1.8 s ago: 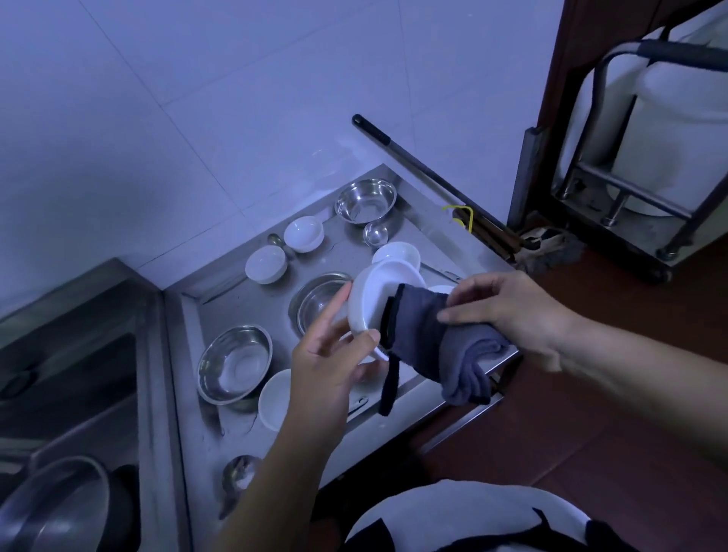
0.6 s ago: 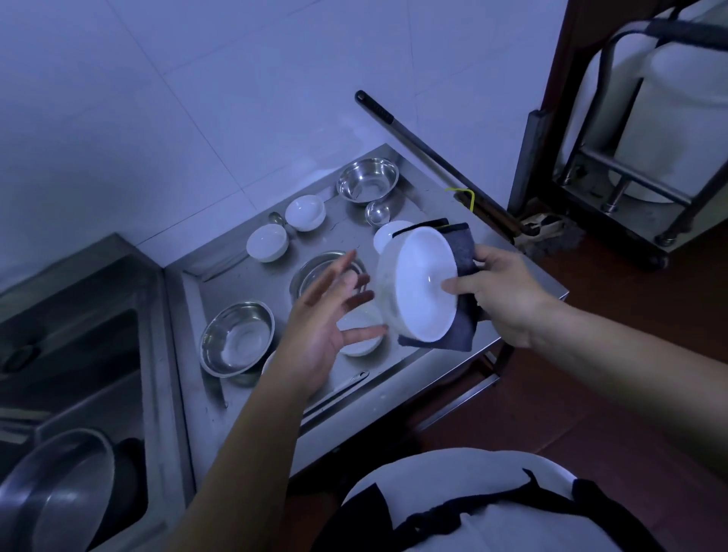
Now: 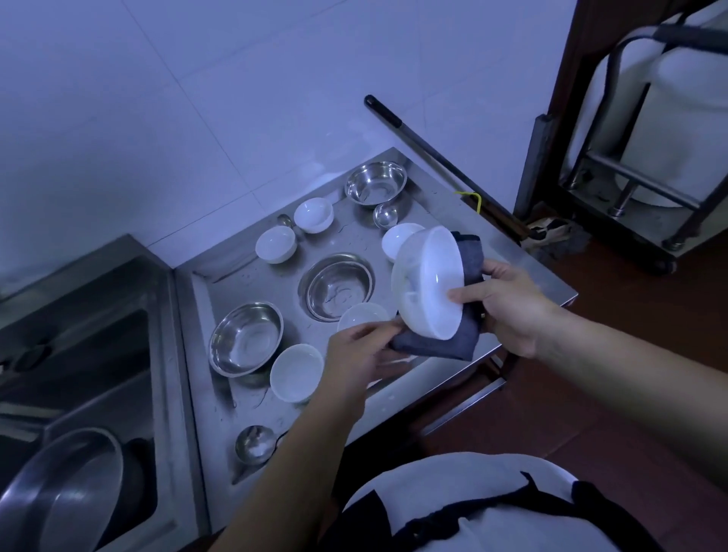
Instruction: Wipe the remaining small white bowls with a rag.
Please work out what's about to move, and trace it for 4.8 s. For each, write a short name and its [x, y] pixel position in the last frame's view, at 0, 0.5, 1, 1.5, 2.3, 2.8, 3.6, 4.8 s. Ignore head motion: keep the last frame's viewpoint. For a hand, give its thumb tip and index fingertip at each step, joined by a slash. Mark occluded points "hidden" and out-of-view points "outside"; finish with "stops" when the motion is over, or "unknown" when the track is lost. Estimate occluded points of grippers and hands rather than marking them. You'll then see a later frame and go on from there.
dark gray rag with yellow lining: [464, 307] [483, 205] [425, 197] [386, 206] [413, 187] [427, 185] [462, 234] [380, 326]
small white bowl: [428, 282] [433, 232] [387, 234] [415, 268] [344, 188] [391, 231] [423, 250] [348, 316]
left hand: [399, 326]/[400, 333] [478, 235]/[425, 199] [448, 271]/[440, 197] [416, 280]/[416, 235] [326, 200]/[322, 173] [396, 253]/[388, 198] [444, 290]/[449, 235] [250, 313]/[280, 316]
right hand: [446, 297]/[443, 269] [478, 240]/[473, 220] [447, 244]/[436, 201] [420, 192]/[389, 203] [422, 214]/[413, 171] [425, 199]/[404, 205] [464, 207]/[440, 233] [374, 310]/[370, 301]

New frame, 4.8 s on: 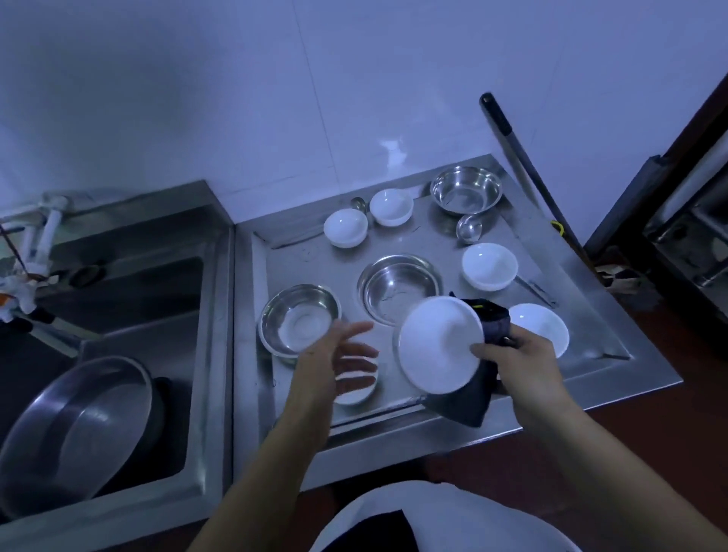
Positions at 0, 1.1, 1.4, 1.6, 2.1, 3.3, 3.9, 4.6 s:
dark gray rag with yellow lining: [478, 370] [406, 371] [405, 383] [406, 385] [384, 367] [402, 371] [384, 371] [402, 345]
small white bowl: [439, 345] [284, 259] stops
left hand: [345, 319]/[372, 328] [265, 270]/[267, 252] [268, 276]/[271, 260] [274, 263]/[264, 254] [358, 372]/[385, 348] [379, 369]/[415, 351] [367, 340]/[385, 349] [386, 366]/[411, 327]
right hand: [473, 348]/[473, 339] [416, 378]/[409, 362] [420, 385]/[419, 373] [421, 384]/[420, 373] [419, 347]/[425, 330] [438, 347]/[428, 340] [414, 373]/[411, 380] [402, 344]/[416, 341]

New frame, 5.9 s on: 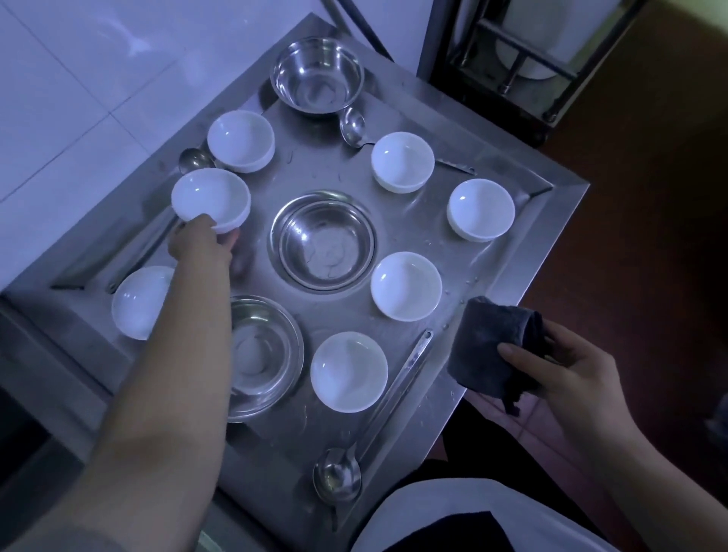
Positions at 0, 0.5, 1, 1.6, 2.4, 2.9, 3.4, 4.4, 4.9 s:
dark gray rag with yellow lining: [493, 347] [501, 304] [695, 217] outside [653, 208] [548, 310] [480, 328] [447, 334] [638, 266]
small white bowl: [210, 200] [371, 261] [694, 212] outside outside [570, 334] [430, 331] [428, 349] [384, 345]
left hand: [215, 228]/[202, 223] [359, 291]/[338, 265] [632, 283]/[668, 176] outside/[699, 148] [685, 329]/[656, 184] [491, 377]/[488, 290] [458, 393]/[360, 300] [403, 380]/[388, 318] [373, 383]/[337, 323]
right hand: [504, 350]/[511, 321] [525, 307]/[514, 275] [701, 215]/[724, 188] outside [672, 175]/[607, 173] [617, 288]/[517, 238] [457, 345]/[484, 316] [511, 324]/[513, 325] [671, 221]/[699, 220]

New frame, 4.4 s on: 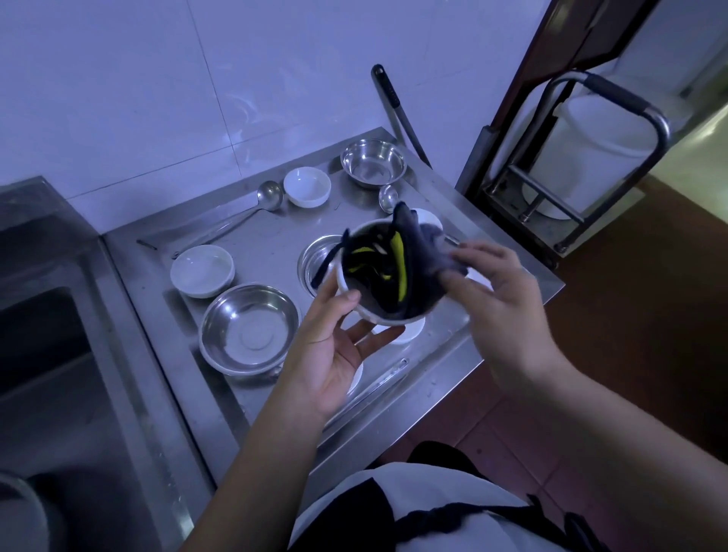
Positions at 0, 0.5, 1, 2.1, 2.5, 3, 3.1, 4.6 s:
dark gray rag with yellow lining: [398, 264] [514, 255] [445, 283] [515, 310] [534, 276] [496, 273] [494, 274] [633, 350]
small white bowl: [387, 275] [362, 285] [408, 283] [507, 299] [511, 287] [479, 293] [470, 291] [567, 338]
left hand: [367, 294]/[369, 261] [348, 309]/[337, 271] [389, 320]/[380, 262] [467, 341]/[479, 328] [413, 311]/[427, 309] [552, 320]/[552, 230] [550, 325]/[517, 243] [632, 358]/[525, 305]
right hand: [437, 270]/[434, 262] [533, 233]/[536, 225] [451, 283]/[459, 272] [511, 315]/[502, 305] [529, 290]/[525, 261] [505, 296]/[494, 242] [501, 300]/[488, 241] [656, 388]/[615, 297]

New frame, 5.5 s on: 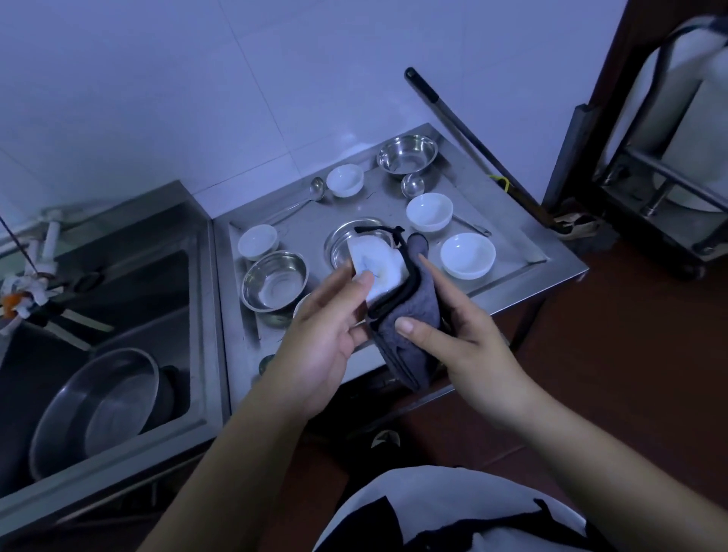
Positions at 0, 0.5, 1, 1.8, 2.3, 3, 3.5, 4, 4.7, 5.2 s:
dark gray rag with yellow lining: [407, 313] [392, 318] [385, 279] [390, 308] [395, 297] [336, 284] [336, 272] [378, 281] [415, 263] [452, 243]
small white bowl: [378, 267] [358, 276] [305, 261] [295, 227] stops
small white bowl: [345, 180] [345, 180] [345, 180] [345, 180] [345, 180] [345, 180] [345, 180] [345, 179] [362, 182] [414, 197]
left hand: [377, 281]/[394, 262] [355, 296]/[372, 272] [280, 251]/[293, 236] [303, 239]/[308, 232] [328, 295]/[366, 260] [327, 287]/[337, 267] [336, 225]/[341, 213] [344, 186]/[340, 190] [345, 197]/[347, 182] [390, 211]/[385, 190]
right hand: [401, 328]/[412, 261] [379, 343]/[400, 272] [388, 299]/[385, 266] [386, 326]/[397, 300] [395, 301]/[419, 299] [332, 304]/[351, 277] [333, 265]/[350, 279] [376, 276]/[385, 294] [423, 270]/[416, 258] [470, 237]/[461, 236]

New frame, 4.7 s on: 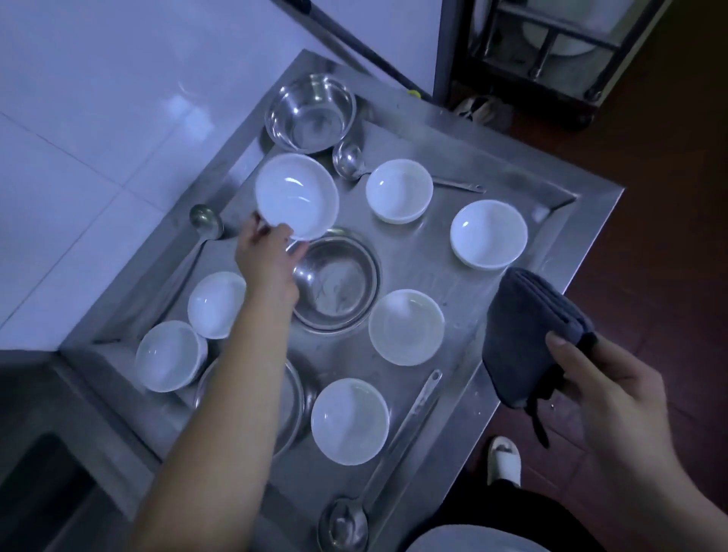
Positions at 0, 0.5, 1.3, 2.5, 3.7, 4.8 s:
dark gray rag with yellow lining: [531, 336] [615, 295] [670, 209] outside outside outside
small white bowl: [296, 197] [505, 232] [703, 160] [664, 149] outside outside
left hand: [290, 237]/[277, 211] [491, 292]/[438, 245] [682, 235]/[665, 163] [673, 211]/[589, 177] outside outside
right hand: [551, 341]/[536, 330] [647, 277]/[628, 280] [650, 234]/[654, 253] outside/[695, 176] outside outside

